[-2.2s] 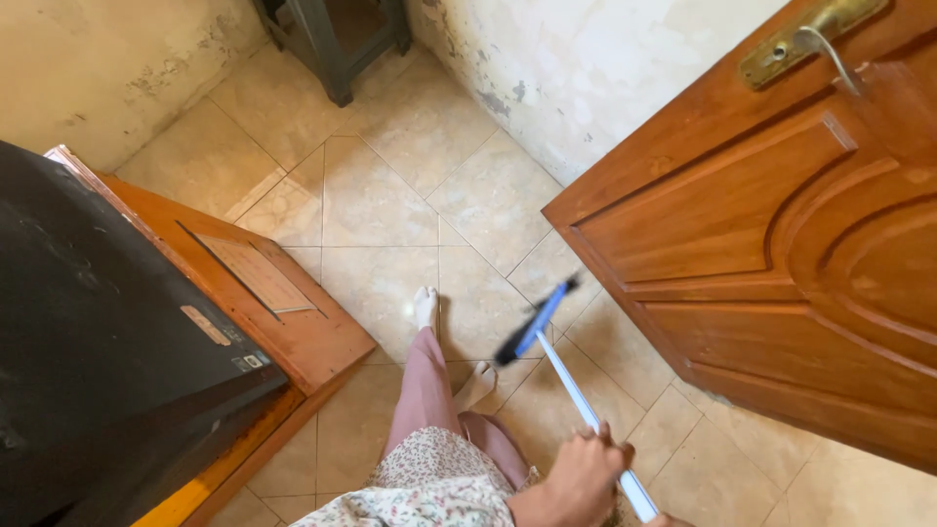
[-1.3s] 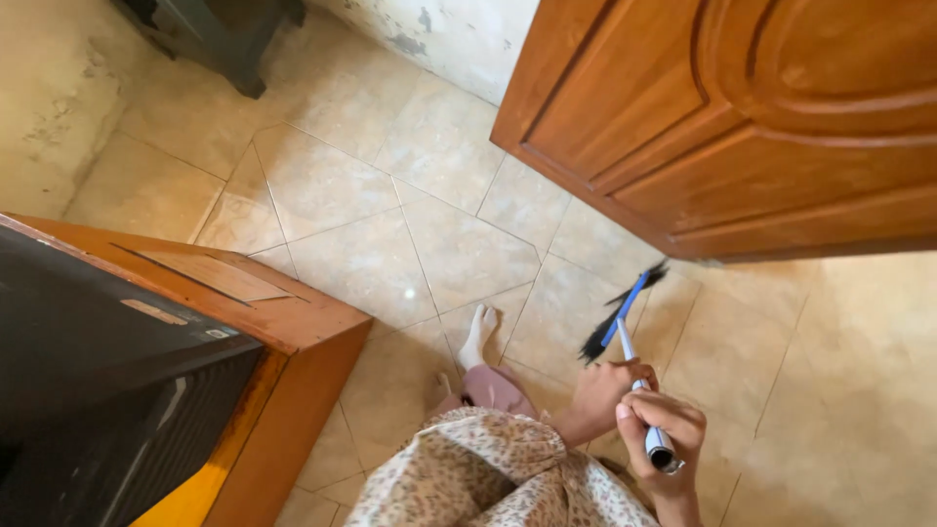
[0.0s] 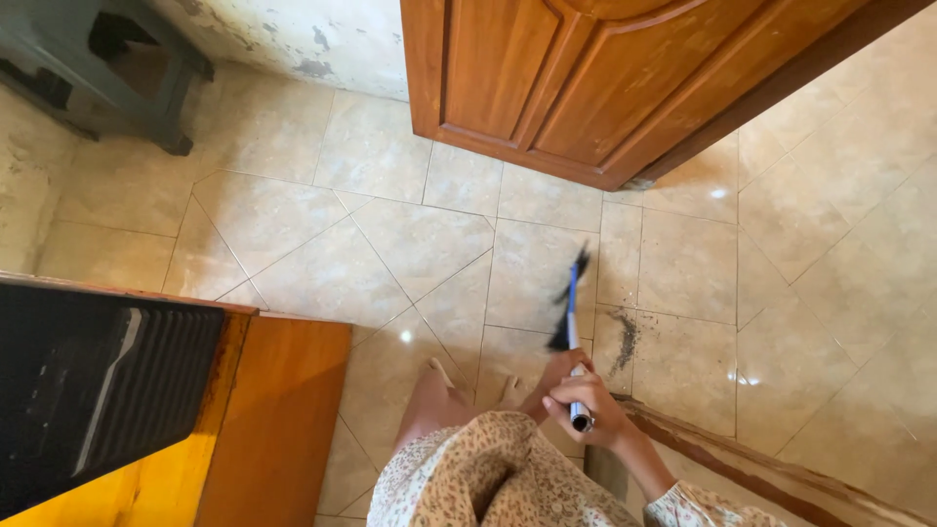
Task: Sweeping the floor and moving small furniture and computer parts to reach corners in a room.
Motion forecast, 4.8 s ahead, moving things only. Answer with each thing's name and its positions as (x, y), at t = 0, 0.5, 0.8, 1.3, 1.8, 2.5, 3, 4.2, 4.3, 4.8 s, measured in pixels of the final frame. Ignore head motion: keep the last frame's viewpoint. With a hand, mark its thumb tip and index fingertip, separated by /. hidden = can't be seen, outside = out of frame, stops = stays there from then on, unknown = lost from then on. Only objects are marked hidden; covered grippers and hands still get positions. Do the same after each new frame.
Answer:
blue broom with black bristles: (574, 338) (516, 356) (451, 337) (591, 321) (689, 329) (640, 322) (745, 337) (559, 183) (533, 169) (394, 167)
left hand: (582, 371)/(581, 366) (541, 413)/(547, 399) (491, 385)/(486, 377) (601, 366)/(601, 359) (690, 388)/(699, 382) (651, 373)/(651, 364) (748, 392)/(750, 380) (583, 239)/(585, 235) (563, 232)/(565, 226) (472, 203)/(463, 197)
right hand: (552, 406)/(579, 421) (537, 482)/(570, 492) (489, 420)/(514, 431) (603, 389)/(626, 407) (753, 448)/(766, 462) (691, 400)/(703, 404) (804, 405)/(813, 409) (566, 211)/(587, 218) (547, 210)/(575, 213) (471, 180)/(484, 194)

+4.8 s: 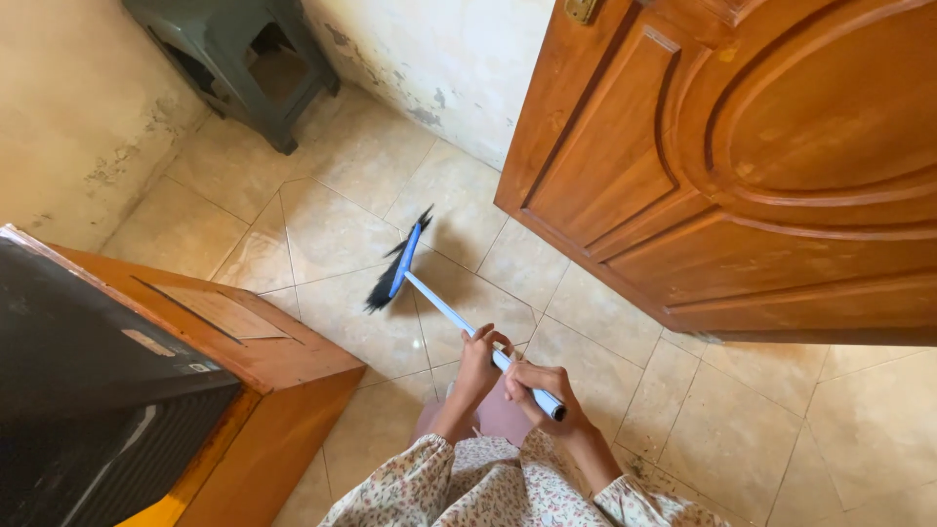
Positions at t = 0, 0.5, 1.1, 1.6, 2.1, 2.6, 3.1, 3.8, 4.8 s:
blue broom with black bristles: (445, 309) (577, 331) (528, 264) (626, 309) (555, 264) (343, 183) (369, 185) (192, 93) outside
left hand: (512, 353)/(506, 344) (622, 397)/(616, 392) (579, 326)/(570, 319) (693, 363)/(685, 352) (616, 310)/(611, 306) (414, 229)/(411, 229) (437, 216)/(433, 217) (300, 112)/(294, 107) (97, 120)/(92, 124)
right hand: (510, 384)/(519, 400) (620, 400)/(618, 410) (617, 335)/(614, 360) (764, 313)/(745, 344) (607, 251)/(609, 278) (401, 201)/(405, 214) (385, 174)/(395, 197) (222, 38)/(251, 59) (10, 68)/(25, 67)

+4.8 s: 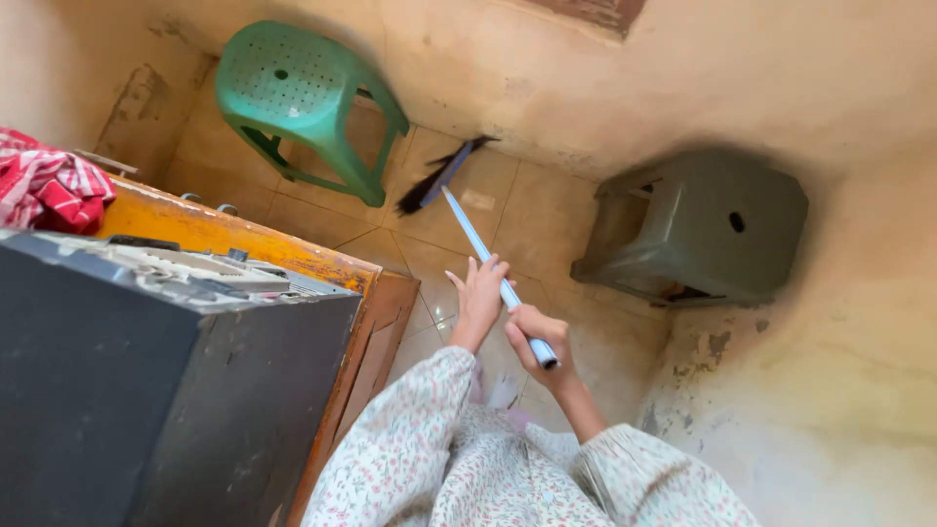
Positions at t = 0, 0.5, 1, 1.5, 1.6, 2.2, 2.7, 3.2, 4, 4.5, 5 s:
blue broom with black bristles: (473, 237) (519, 303) (585, 352) (565, 335) (568, 365) (553, 521) (585, 463) outside outside outside outside
left hand: (510, 286)/(504, 280) (551, 361)/(552, 355) (621, 406)/(628, 401) (567, 388)/(569, 381) (562, 419)/(563, 411) outside (527, 476)/(540, 474) outside outside outside outside
right hand: (511, 328)/(517, 339) (577, 393)/(570, 397) (692, 460)/(678, 491) (601, 443)/(587, 449) (594, 482)/(578, 487) outside outside outside outside outside unknown

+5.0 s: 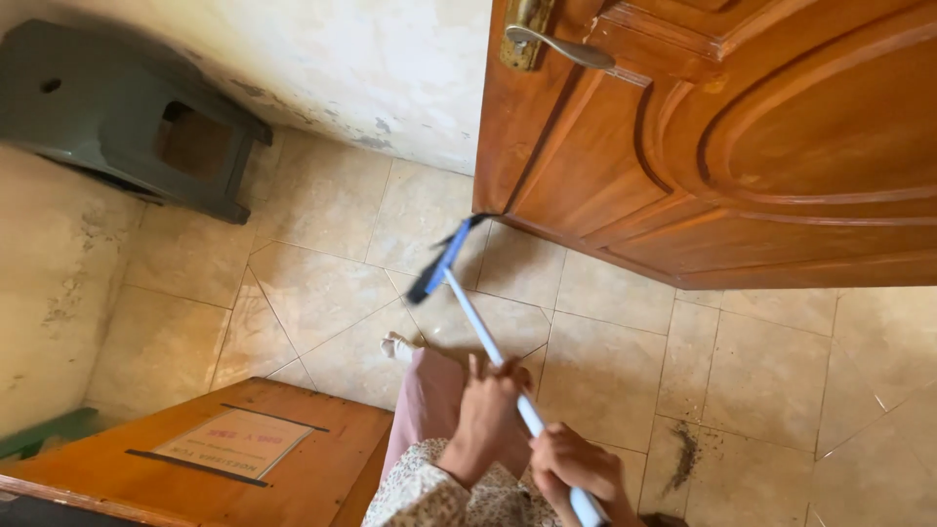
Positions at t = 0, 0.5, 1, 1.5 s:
blue broom with black bristles: (477, 324) (404, 259) (530, 363) (492, 368)
left hand: (509, 394)/(524, 387) (445, 296)/(448, 286) (577, 425)/(577, 416) (518, 428)/(528, 421)

